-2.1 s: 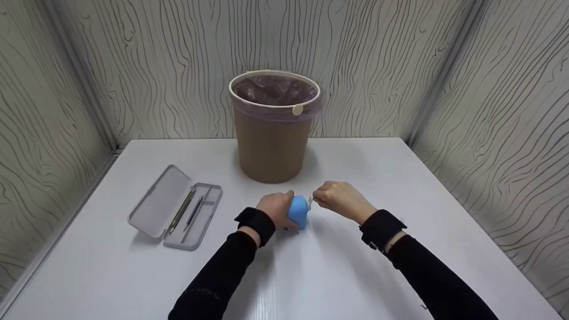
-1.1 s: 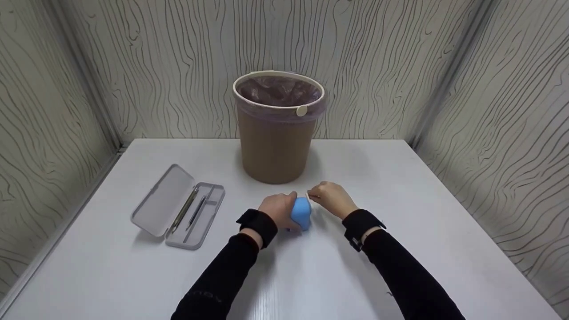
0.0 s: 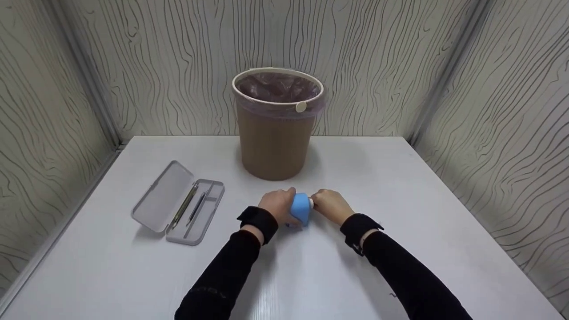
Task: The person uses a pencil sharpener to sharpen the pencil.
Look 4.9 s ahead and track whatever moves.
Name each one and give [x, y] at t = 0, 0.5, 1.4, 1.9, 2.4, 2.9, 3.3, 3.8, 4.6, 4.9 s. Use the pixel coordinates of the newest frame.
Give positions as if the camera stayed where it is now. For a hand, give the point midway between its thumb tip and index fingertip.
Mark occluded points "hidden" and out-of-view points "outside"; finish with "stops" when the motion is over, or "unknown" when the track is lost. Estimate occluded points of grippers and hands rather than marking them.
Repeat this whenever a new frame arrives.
right hand: [319, 213] [322, 229] [328, 225] [327, 208] [318, 196] [317, 199] [316, 202] [318, 210] [324, 231] [326, 232]

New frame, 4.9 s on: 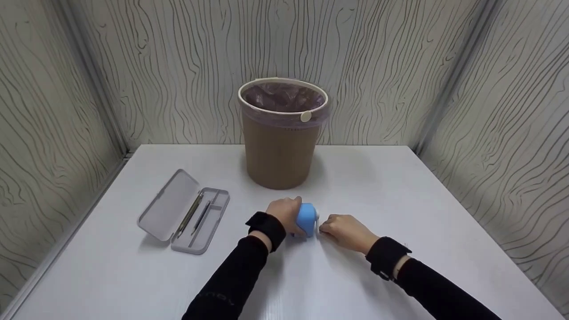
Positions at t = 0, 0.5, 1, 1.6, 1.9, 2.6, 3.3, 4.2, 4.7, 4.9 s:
right hand: [331, 242] [334, 239] [332, 213] [325, 205] [323, 213] [326, 234] [331, 241] [331, 213] [324, 207] [323, 213]

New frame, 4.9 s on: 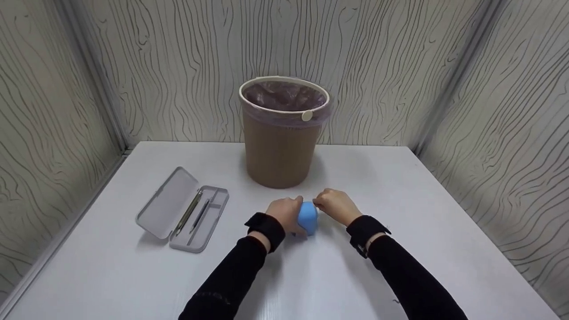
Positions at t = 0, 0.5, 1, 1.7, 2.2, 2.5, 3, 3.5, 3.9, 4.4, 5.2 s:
right hand: [323, 213] [326, 227] [327, 236] [333, 234] [330, 209] [326, 206] [324, 217] [327, 228] [328, 238] [332, 239] [332, 211]

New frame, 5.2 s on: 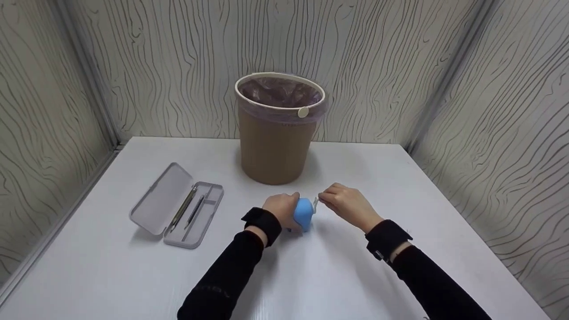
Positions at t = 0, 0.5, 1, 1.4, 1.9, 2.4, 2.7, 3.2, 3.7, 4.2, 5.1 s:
left hand: [306, 223] [306, 224] [306, 223] [306, 224] [305, 223] [306, 224] [306, 225] [310, 224] [317, 224] [316, 225] [292, 220]
right hand: [327, 208] [321, 204] [319, 212] [322, 219] [321, 227] [323, 233] [323, 235] [322, 223] stops

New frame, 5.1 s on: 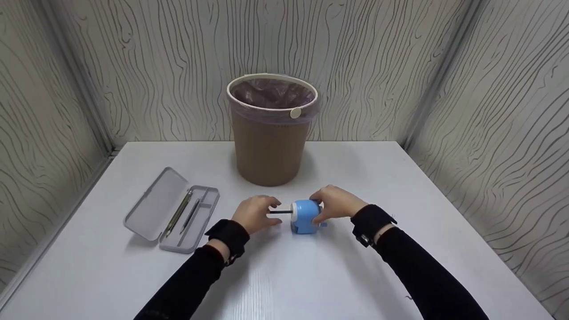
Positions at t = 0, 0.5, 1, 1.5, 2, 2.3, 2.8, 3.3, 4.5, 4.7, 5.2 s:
black wooden pencil: [279, 212] [279, 212] [281, 212] [280, 212] [280, 212] [279, 212] [277, 212] [276, 213] [244, 210] [247, 210] [257, 202]
left hand: [288, 222] [279, 223] [287, 223] [284, 222] [281, 223] [280, 223] [278, 223] [276, 224] [242, 223] [244, 224] [258, 218]

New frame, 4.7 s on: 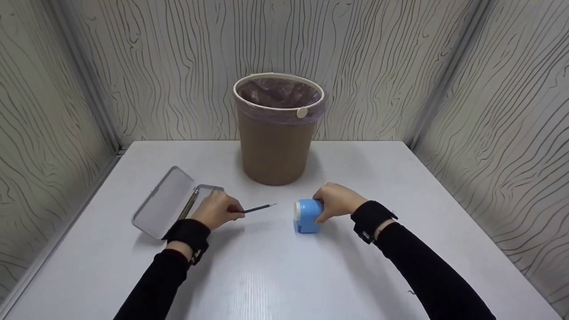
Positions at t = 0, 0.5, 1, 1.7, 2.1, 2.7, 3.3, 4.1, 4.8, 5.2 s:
black wooden pencil: [252, 209] [263, 201] [271, 194] [291, 182] [290, 182] [283, 190] [272, 198] [257, 202] [222, 205] [206, 205]
left hand: [249, 223] [264, 218] [275, 210] [295, 202] [296, 203] [286, 200] [281, 205] [257, 214] [202, 240] [203, 248]
right hand: [322, 223] [322, 221] [315, 207] [298, 196] [295, 196] [288, 202] [286, 207] [278, 205] [244, 203] [226, 206]

